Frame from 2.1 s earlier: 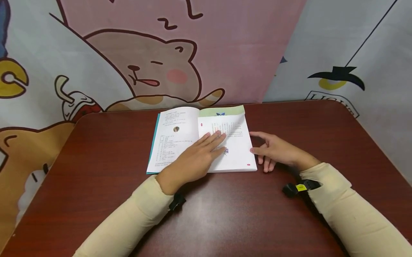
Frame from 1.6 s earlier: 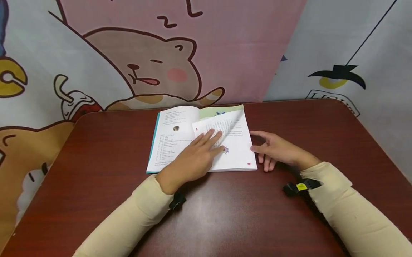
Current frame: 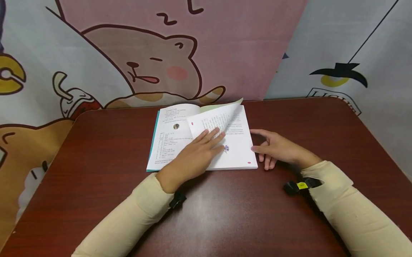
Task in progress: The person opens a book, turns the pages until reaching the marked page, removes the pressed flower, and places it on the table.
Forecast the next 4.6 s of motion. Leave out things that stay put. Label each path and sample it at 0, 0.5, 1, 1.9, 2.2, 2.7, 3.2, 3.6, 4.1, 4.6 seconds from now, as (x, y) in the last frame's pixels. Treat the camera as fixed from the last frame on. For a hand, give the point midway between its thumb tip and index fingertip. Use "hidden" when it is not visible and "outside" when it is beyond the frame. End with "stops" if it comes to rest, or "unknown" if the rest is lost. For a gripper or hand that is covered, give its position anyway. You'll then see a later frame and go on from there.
left hand: (221, 150) (221, 149) (216, 147) (213, 146) (214, 146) (218, 149) (227, 157) stops

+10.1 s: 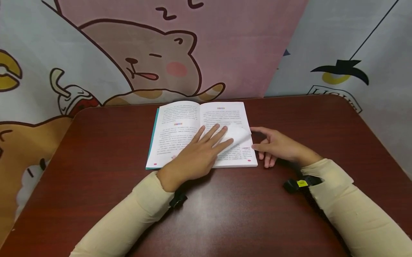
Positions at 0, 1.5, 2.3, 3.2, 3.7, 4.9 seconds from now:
left hand: (229, 147) (226, 146) (225, 148) (221, 146) (215, 144) (216, 144)

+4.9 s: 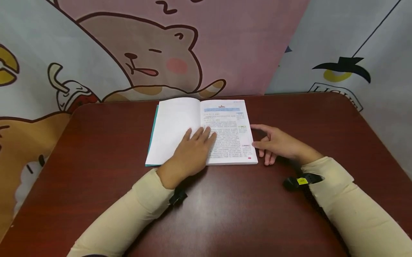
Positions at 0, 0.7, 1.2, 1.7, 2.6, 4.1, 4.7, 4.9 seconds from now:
left hand: (216, 142) (226, 152) stops

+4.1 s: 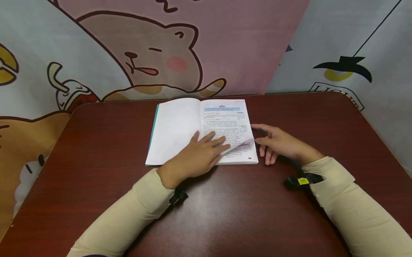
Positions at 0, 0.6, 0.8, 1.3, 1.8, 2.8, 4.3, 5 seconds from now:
left hand: (231, 151) (230, 146) (231, 144) (232, 138) (230, 138) (228, 139) (219, 142) (220, 143)

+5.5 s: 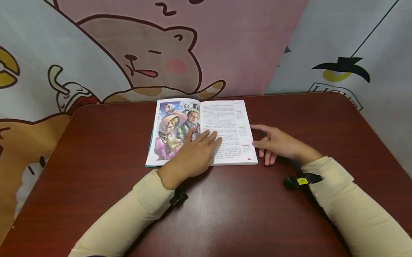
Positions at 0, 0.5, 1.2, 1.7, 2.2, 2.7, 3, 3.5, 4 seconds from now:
left hand: (222, 146) (229, 152) stops

